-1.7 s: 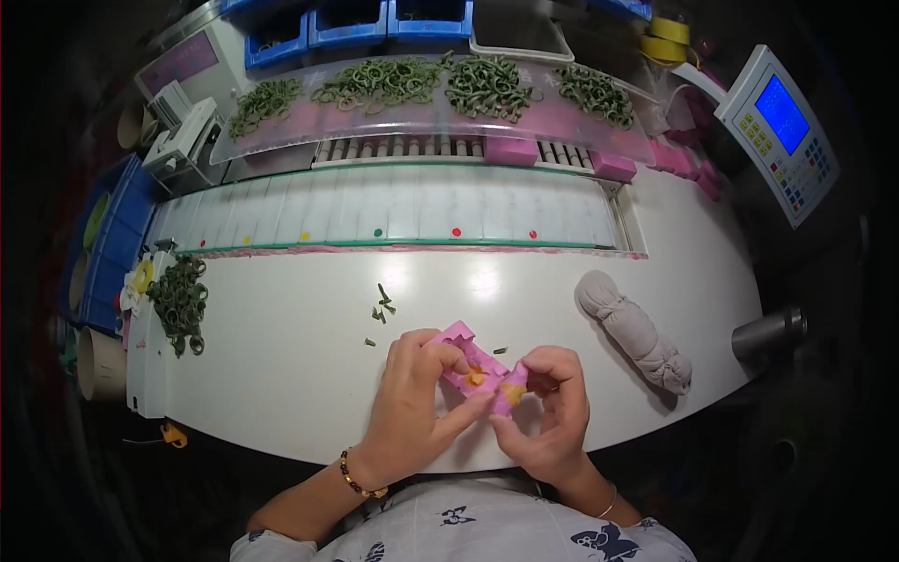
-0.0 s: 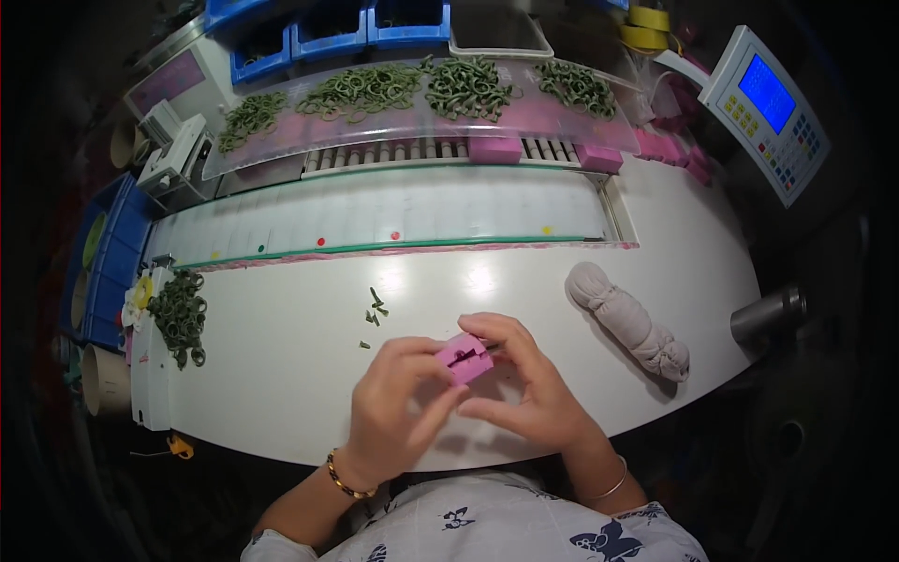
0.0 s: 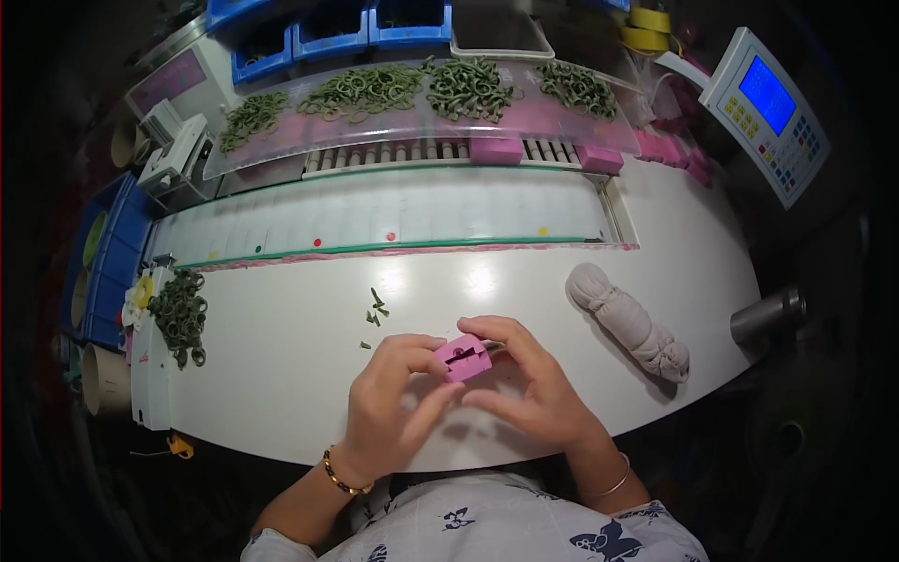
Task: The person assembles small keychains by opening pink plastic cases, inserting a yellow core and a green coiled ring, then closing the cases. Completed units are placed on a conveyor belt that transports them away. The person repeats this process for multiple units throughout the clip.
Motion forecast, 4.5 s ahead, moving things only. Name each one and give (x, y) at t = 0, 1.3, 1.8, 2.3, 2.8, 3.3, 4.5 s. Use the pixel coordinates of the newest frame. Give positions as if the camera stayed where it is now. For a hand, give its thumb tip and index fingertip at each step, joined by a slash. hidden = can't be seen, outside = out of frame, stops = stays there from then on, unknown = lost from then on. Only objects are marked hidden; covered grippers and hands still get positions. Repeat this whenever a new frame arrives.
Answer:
pink rubber mold: (464, 360) (247, 205) (236, 186) (236, 186) (236, 186) (236, 186) hidden
row of pink molds: (663, 148) (663, 148) (663, 148) (663, 148) (663, 148) (647, 140) (654, 238)
pink mold with blue mark: hidden hidden hidden hidden hidden (692, 153) (707, 225)
pink mold with yellow mark: hidden hidden hidden hidden hidden (675, 156) (695, 235)
left hand: (454, 389)/(443, 370) (255, 215)/(242, 214) (389, 246)/(379, 202) (619, 239)/(631, 206) (571, 166)/(575, 161) (600, 160)/(592, 136) (629, 267)/(628, 228)
right hand: (469, 393)/(470, 333) (625, 275)/(622, 261) (660, 240)/(671, 232) (680, 204)/(693, 204) (694, 185)/(710, 176) (697, 157)/(705, 160) (708, 219)/(711, 220)

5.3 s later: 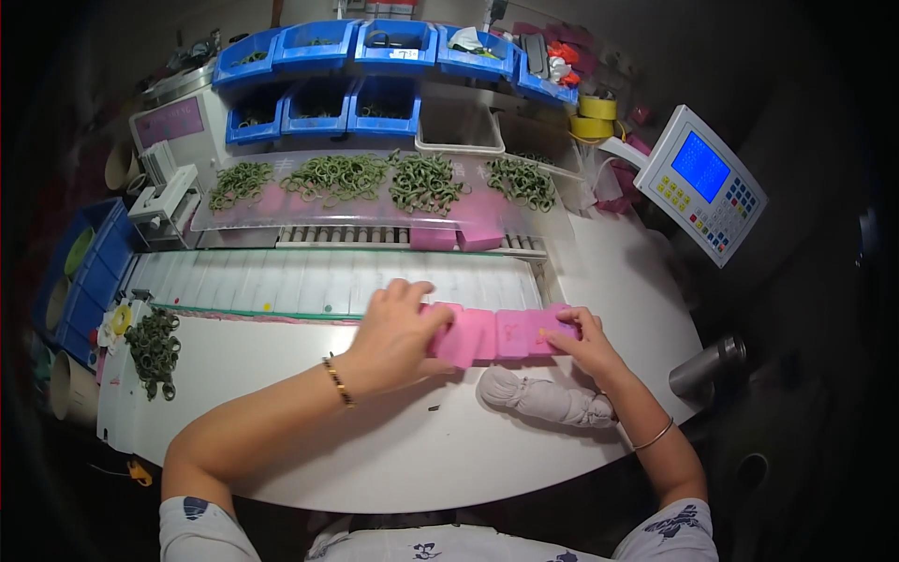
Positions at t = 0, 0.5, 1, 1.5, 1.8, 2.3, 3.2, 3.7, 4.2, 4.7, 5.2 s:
row of pink molds: (466, 334) (334, 349) (321, 349) (310, 348) stops
pink mold with blue mark: (558, 327) (460, 355) (459, 356) (444, 397) (402, 427) (398, 448) (396, 444) (396, 440) (399, 440) (398, 443) (395, 428)
pink mold with yellow mark: (538, 332) (424, 361) (421, 362) (413, 362) stops
grey cloth powder pouch: (545, 400) (545, 400) (545, 400) (545, 400) (545, 400) (545, 400) (545, 400) (545, 400) (545, 400) (495, 388) (448, 445)
small pink and yellow core: hidden hidden hidden hidden hidden hidden (401, 469) (400, 449) (415, 358) stops
green wax ring: hidden hidden hidden hidden hidden hidden (401, 468) (409, 418) (417, 365) stops
left hand: (448, 369)/(444, 321) (320, 377)/(310, 335) (273, 313)/(262, 279) (377, 411)/(363, 350) (405, 451)/(406, 409) (375, 462)/(390, 429) (402, 489)/(408, 419) (402, 489)/(405, 411) (397, 485)/(402, 412) (400, 483)/(403, 403) (404, 479)/(403, 411)
right hand: (548, 338)/(558, 316) (461, 377)/(469, 334) (452, 389)/(455, 327) (454, 419)/(451, 368) (430, 451)/(422, 425) (421, 461)/(410, 448) (430, 493)/(421, 485) (410, 460)/(406, 432) (475, 370)/(475, 335) (502, 410)/(470, 382) (440, 481)/(412, 468)

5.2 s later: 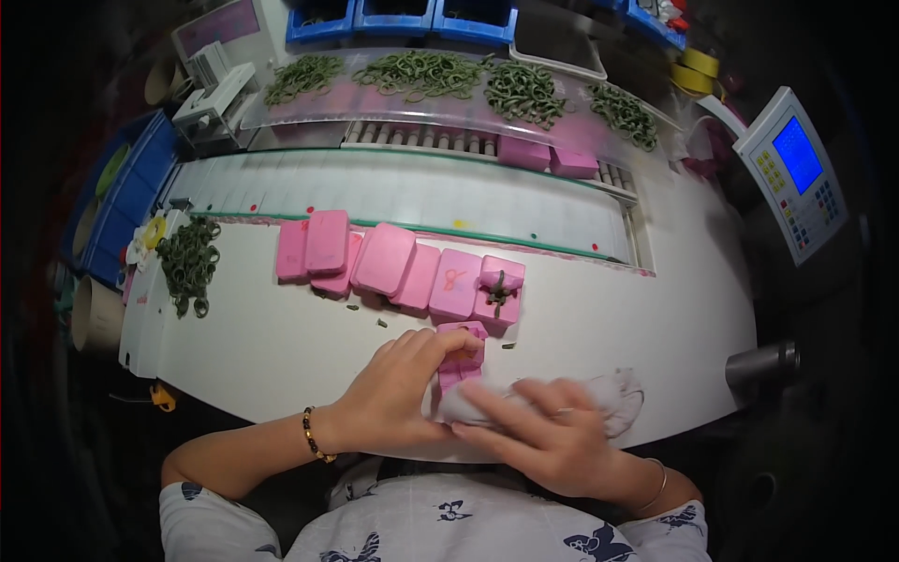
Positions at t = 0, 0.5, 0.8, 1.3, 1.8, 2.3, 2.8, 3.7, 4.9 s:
pink mold with blue mark: (459, 365) (475, 396) (476, 405) stops
grey cloth powder pouch: (541, 403) (622, 339) stops
small pink and yellow core: (500, 287) (500, 287) (501, 290) (518, 273) (564, 255) (506, 298) (510, 302) hidden (538, 322)
small pink core half: hidden hidden hidden (493, 275) (457, 253) hidden hidden hidden hidden
green wax ring: (499, 294) (499, 294) (500, 294) (517, 263) (572, 242) (491, 291) (490, 288) (635, 100) hidden
left hand: (459, 425)/(474, 346) (468, 444)/(475, 439) (472, 392)/(483, 365) (499, 293)/(501, 272) (440, 246)/(462, 247) (480, 275)/(484, 278) (479, 276)/(480, 271) (484, 351)/(466, 345) (493, 332)/(503, 307)
right hand: (502, 436)/(477, 418) (548, 319)/(534, 279) (523, 290)/(515, 276) (521, 284)/(518, 273) (578, 259)/(563, 260) (513, 304)/(519, 288) (510, 303)/(505, 294) (629, 105)/(634, 112) (540, 338)/(533, 306)

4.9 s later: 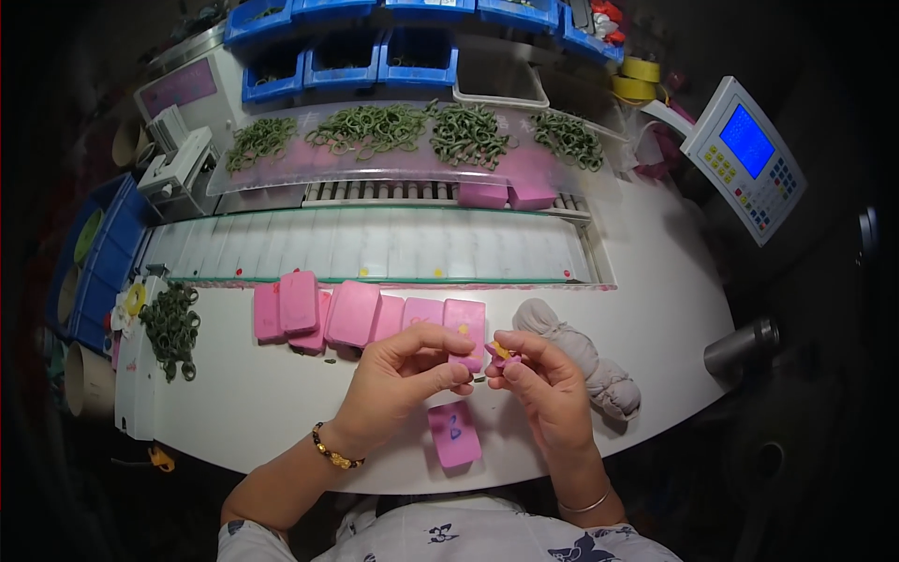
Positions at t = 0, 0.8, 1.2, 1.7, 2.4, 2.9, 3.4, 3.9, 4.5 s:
small pink and yellow core: (501, 355) (485, 371) (513, 347) (538, 323) (544, 323) (539, 323) (534, 329) (513, 371) (502, 374)
small pink core half: hidden (468, 378) hidden hidden (515, 366) (515, 366) (509, 369) (502, 373) (493, 376)
left hand: (461, 371)/(467, 346) (469, 388)/(468, 355) (468, 390)/(479, 373) (467, 377)/(469, 338) (456, 368)/(461, 335) (481, 377)/(490, 363) (511, 374)/(524, 365) (484, 383)/(500, 365) (477, 393)/(489, 372)
right hand: (506, 369)/(496, 340) (488, 388)/(497, 353) (463, 400)/(475, 355) (536, 339)/(538, 313) (545, 336)/(552, 320) (537, 337)/(545, 320) (535, 335)/(539, 319) (503, 385)/(518, 355) (494, 385)/(511, 361)

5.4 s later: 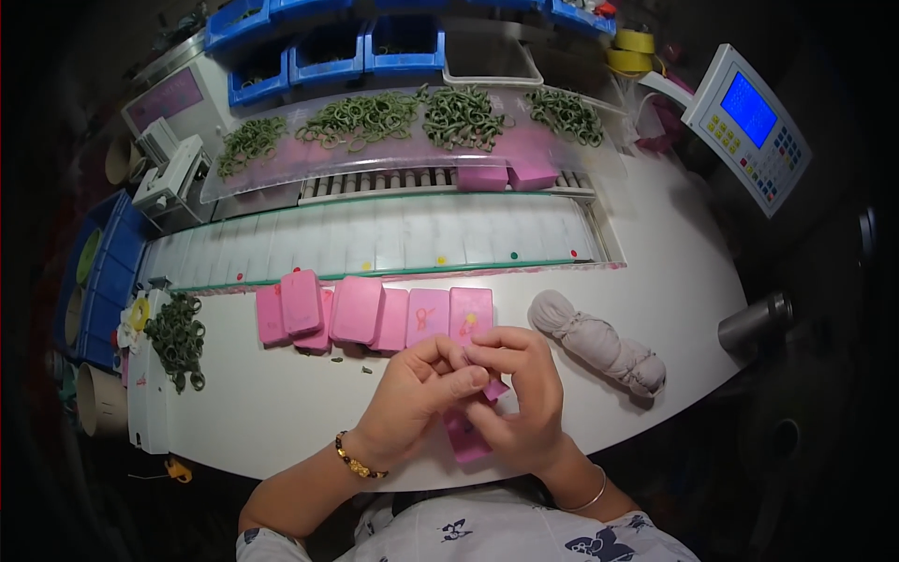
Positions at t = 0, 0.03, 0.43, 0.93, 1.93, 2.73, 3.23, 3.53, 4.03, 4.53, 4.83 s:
pink mold with blue mark: (468, 440) (468, 440) (468, 440) (471, 428) (465, 413) (471, 416) (479, 421) (474, 420) (459, 399) (344, 293) (258, 230)
small pink and yellow core: (489, 384) (487, 382) (485, 398) (518, 404) (503, 443) (496, 433) hidden hidden hidden hidden hidden
small pink core half: (469, 362) (469, 361) (480, 376) (521, 388) hidden hidden hidden hidden hidden hidden hidden
left hand: (474, 374)/(465, 373) (473, 371)/(463, 369) (483, 390)/(475, 382) (464, 465)/(470, 430) (474, 448)/(453, 413) (485, 448)/(483, 431) (489, 465)/(501, 449) (478, 449)/(468, 439) (449, 415)/(422, 386) (359, 314)/(341, 290) (268, 239)/(254, 232)
right hand: (460, 391)/(474, 347) (459, 394)/(472, 348) (485, 417)/(481, 370) (503, 433)/(522, 378) (490, 461)/(515, 416) (462, 440)/(486, 401) (470, 442)/(489, 401) (469, 463)/(476, 394) (466, 414)/(480, 380) (470, 371)/(481, 314) (491, 356)/(502, 283)

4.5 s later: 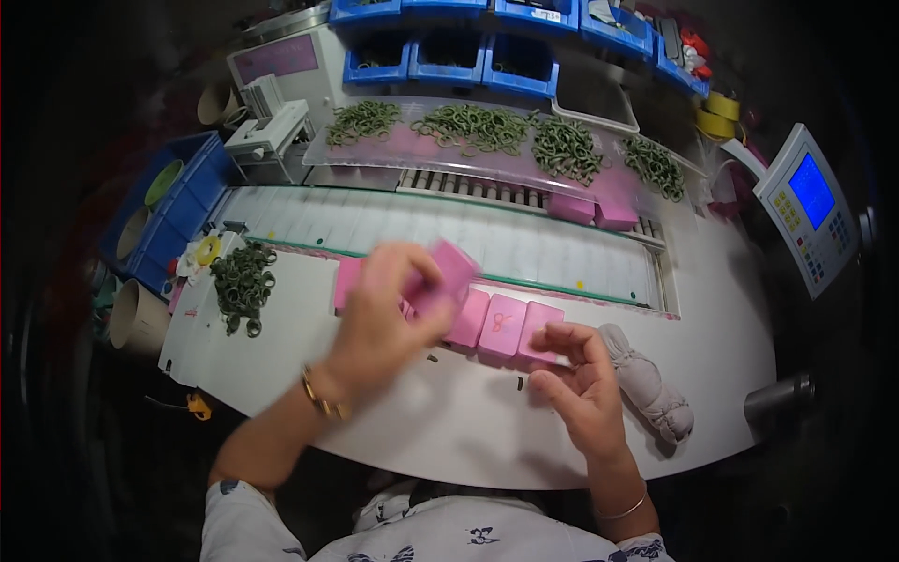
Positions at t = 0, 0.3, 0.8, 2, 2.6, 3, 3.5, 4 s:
pink mold with blue mark: (444, 278) (343, 205) (263, 205) stops
pink mold with yellow mark: (541, 333) (541, 333) (541, 354) (496, 409) stops
grey cloth powder pouch: (646, 386) (646, 386) (646, 386) (646, 386) (646, 386) (646, 386) (646, 386) (630, 372)
pink core with green ring: hidden hidden hidden (501, 414) (502, 420) (524, 381) (544, 337) (552, 317)
left hand: (435, 304)/(424, 278) (347, 216)/(334, 207) (492, 350)/(487, 291) (464, 387)/(499, 384) (491, 452)/(508, 382) (491, 455)/(511, 375) (492, 454)/(514, 374) (491, 454)/(509, 367)
right hand: (527, 378)/(547, 329) (543, 370)/(568, 305) (547, 380)/(553, 331) (508, 447)/(507, 444) (500, 450)/(502, 425) (501, 446)/(503, 421) (547, 346)/(551, 327) (619, 390)/(613, 341)

